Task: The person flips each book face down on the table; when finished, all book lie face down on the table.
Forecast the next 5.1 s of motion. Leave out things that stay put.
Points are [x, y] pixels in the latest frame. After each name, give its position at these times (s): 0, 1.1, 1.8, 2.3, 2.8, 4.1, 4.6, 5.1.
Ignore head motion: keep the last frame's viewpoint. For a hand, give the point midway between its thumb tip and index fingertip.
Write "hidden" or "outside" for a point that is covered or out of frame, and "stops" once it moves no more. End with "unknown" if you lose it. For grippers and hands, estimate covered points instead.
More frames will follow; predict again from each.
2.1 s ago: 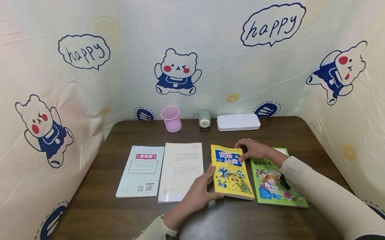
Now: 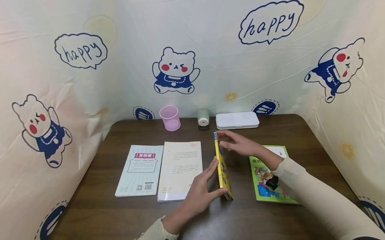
left hand: [218, 175] [218, 184] [217, 189] [217, 189] [214, 190] unknown
right hand: [212, 137] [217, 136] [224, 139] [227, 140] [228, 143] [231, 149] stops

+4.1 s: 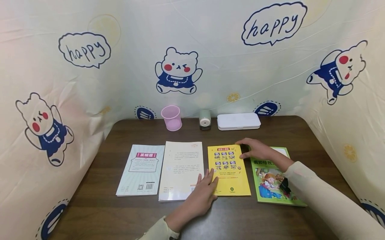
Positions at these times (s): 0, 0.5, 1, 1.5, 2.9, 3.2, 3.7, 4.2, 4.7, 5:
right hand: [232, 150] [232, 151] [232, 151] [238, 150] [268, 151] [272, 151] stops

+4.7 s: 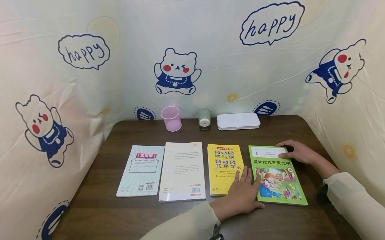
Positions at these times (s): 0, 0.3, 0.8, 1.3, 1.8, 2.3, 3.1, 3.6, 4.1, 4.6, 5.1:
green paperback book: [276, 174] [276, 174] [276, 174] [277, 173] [278, 172] [276, 170] [272, 167] [268, 165] [263, 161] [260, 159] [260, 158]
right hand: [272, 151] [272, 151] [272, 151] [272, 151] [272, 151] [272, 150] [264, 146] [257, 138] [253, 129] [250, 127] [251, 126]

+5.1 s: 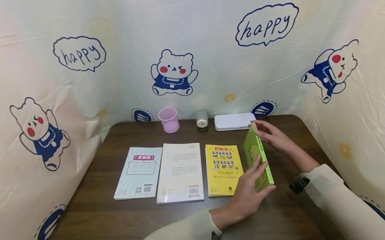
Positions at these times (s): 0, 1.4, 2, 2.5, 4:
green paperback book: [257, 158] [264, 165] [270, 167] [273, 168] [269, 168]
left hand: [266, 173] [258, 190] unknown
right hand: [248, 127] [258, 129] [263, 135] [269, 139] [269, 146]

